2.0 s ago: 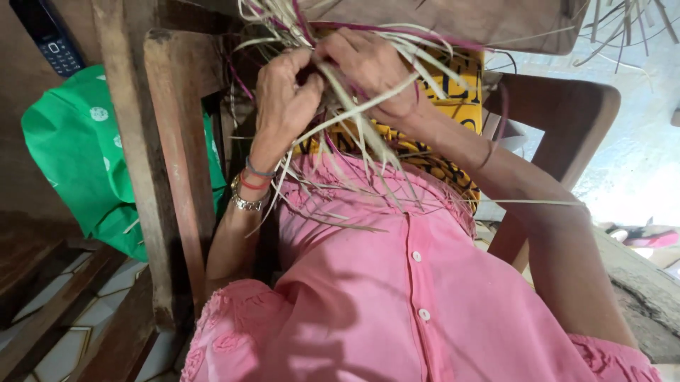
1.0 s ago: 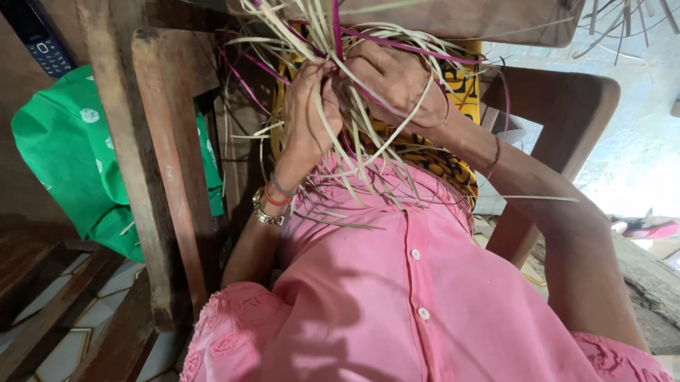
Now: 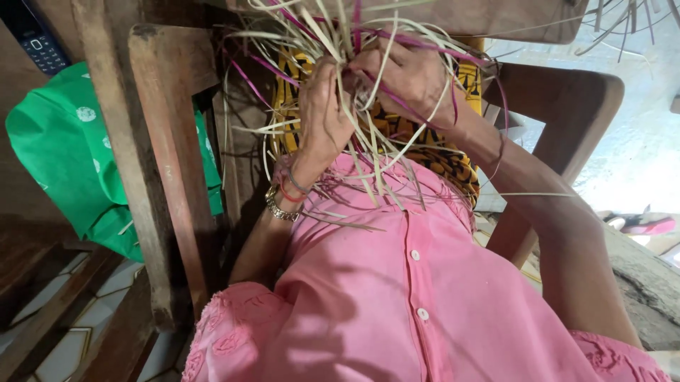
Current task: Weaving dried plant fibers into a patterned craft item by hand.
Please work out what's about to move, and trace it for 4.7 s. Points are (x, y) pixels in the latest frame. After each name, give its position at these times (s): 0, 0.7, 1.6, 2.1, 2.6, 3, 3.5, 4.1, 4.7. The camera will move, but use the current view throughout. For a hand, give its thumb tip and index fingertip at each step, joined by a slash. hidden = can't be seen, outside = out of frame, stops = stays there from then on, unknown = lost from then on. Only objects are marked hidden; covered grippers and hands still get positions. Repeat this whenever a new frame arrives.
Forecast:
left hand: (343, 84)/(351, 78) (348, 78)/(342, 88) (360, 86)/(362, 85) (349, 93)/(348, 77) (348, 94)/(337, 108) (343, 98)/(343, 93) (337, 95)/(332, 87) (334, 104)/(338, 85) (340, 102)/(343, 85)
right hand: (359, 75)/(355, 65) (367, 97)/(371, 89) (358, 91)/(372, 86) (347, 186)/(340, 155) (400, 118)/(398, 102) (394, 111)/(374, 100) (383, 107)/(371, 91) (357, 88)/(349, 75) (355, 91)/(353, 82)

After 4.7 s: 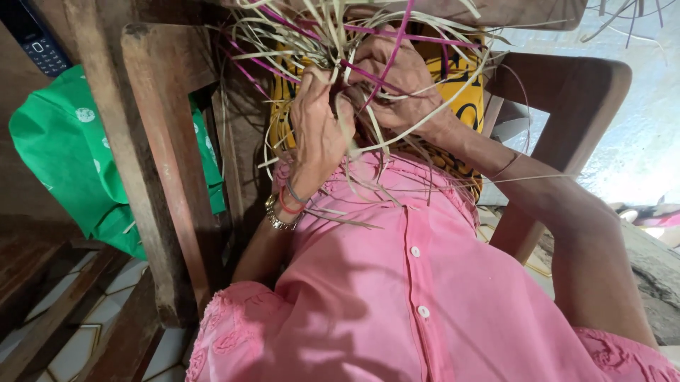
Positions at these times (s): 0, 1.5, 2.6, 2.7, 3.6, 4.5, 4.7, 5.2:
woven craft piece with cream and magenta fiber strands: (342, 76) (337, 74) (344, 76) (347, 76) (350, 84) stops
left hand: (335, 100)/(338, 82) (328, 84)/(337, 86) (343, 87)/(344, 73) (344, 80)/(344, 76) (345, 93)/(345, 82) (332, 74)/(338, 81) (349, 93)/(356, 86) (359, 78)/(341, 85)
right hand: (349, 88)/(348, 80) (349, 84)/(348, 77) (351, 77)/(355, 68) (355, 78)/(359, 76) (357, 73)/(359, 74) (360, 89)/(371, 84) (355, 110)/(357, 110) (335, 145)/(331, 144)

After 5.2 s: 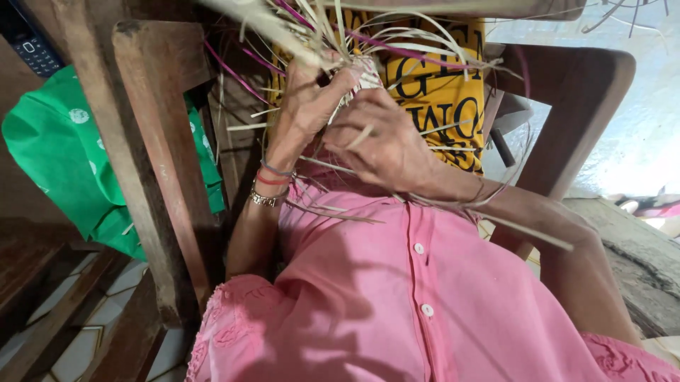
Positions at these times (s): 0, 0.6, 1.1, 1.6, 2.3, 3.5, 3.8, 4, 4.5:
left hand: (355, 72)/(337, 80) (344, 85)/(326, 92) (333, 92)/(330, 93) (334, 99)/(334, 92) (345, 93)/(346, 87) (355, 90)/(352, 84) (353, 88)/(352, 77) (354, 83)/(354, 80) (351, 80)/(354, 74)
right hand: (332, 141)/(327, 140) (325, 171)/(309, 171) (364, 92)/(360, 80) (345, 84)/(349, 79) (356, 91)/(355, 83) (367, 63)/(361, 59) (364, 69)/(365, 59) (366, 66)/(365, 62) (374, 95)/(368, 80)

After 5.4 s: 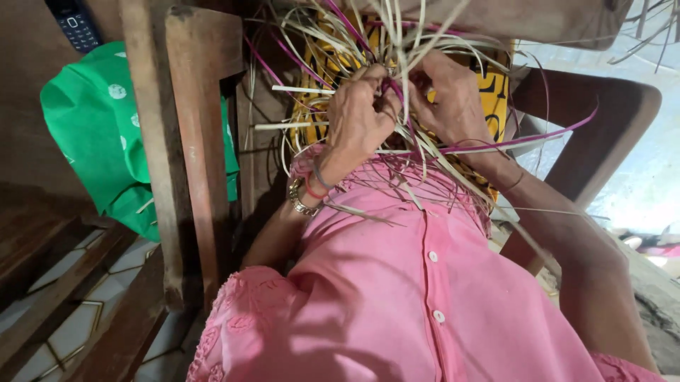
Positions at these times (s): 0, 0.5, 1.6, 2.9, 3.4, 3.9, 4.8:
woven craft piece with cream and magenta fiber strands: (395, 85) (382, 81) (383, 90) (379, 98) (388, 103) (389, 93) (389, 98)
left hand: (386, 94)/(385, 94) (374, 82)/(383, 84) (376, 91)/(377, 97) (372, 96)/(379, 92) (375, 97)/(386, 93) (379, 91)/(371, 121) (382, 125)/(379, 93)
right hand: (401, 77)/(403, 75) (394, 93)/(397, 90) (395, 126)/(393, 141) (384, 121)/(390, 119) (475, 163)/(458, 188) (417, 92)/(407, 84) (397, 109)/(400, 100)

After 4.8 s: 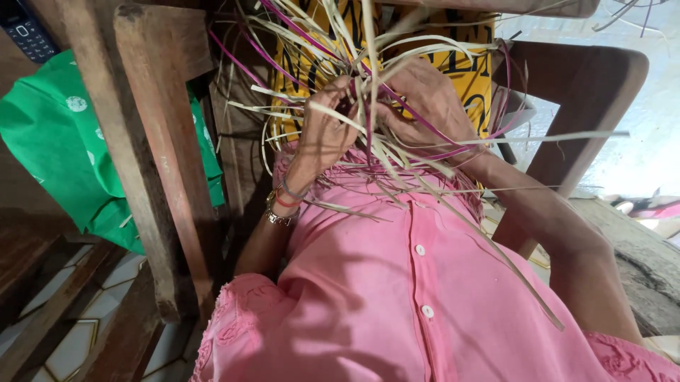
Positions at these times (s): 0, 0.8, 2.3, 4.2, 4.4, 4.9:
woven craft piece with cream and magenta fiber strands: (364, 89) (365, 91) (423, 85) (403, 97) (406, 96) (408, 100)
left hand: (362, 118)/(355, 84) (351, 102)/(345, 113) (426, 93)/(432, 88) (386, 120)/(386, 116) (386, 116)/(393, 104) (395, 107)/(400, 107)
right hand: (371, 102)/(374, 92) (371, 101)/(376, 85) (422, 149)/(411, 128) (427, 101)/(419, 95) (421, 107)/(418, 74) (405, 92)/(399, 85)

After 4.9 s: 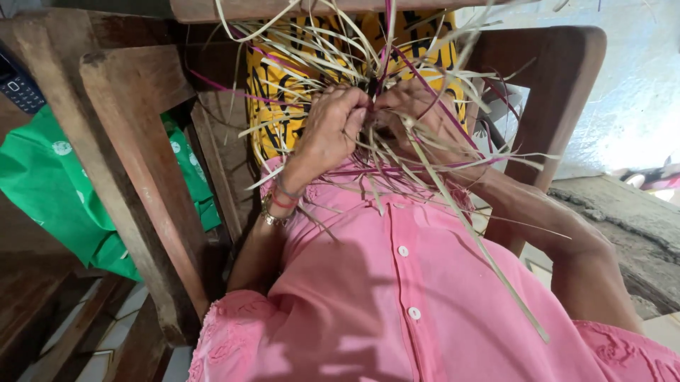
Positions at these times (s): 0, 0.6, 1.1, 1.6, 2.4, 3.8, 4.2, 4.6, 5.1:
woven craft piece with cream and magenta fiber strands: (373, 104) (371, 101) (366, 102) (366, 100) (364, 91) (378, 57) (380, 53) (378, 52) (370, 60)
left hand: (361, 112)/(367, 111) (368, 101)/(367, 109) (356, 108)/(359, 107) (362, 112)/(364, 108) (353, 95)/(365, 93) (368, 70)/(373, 68) (367, 72)/(368, 69) (366, 66)/(376, 64) (360, 67)/(364, 62)
right hand: (368, 97)/(361, 90) (368, 103)/(362, 94) (375, 112)/(367, 102) (381, 115)/(370, 107) (366, 95)/(374, 91) (402, 84)/(396, 68) (405, 34)/(406, 25) (396, 58)/(391, 43) (385, 79)/(389, 66)

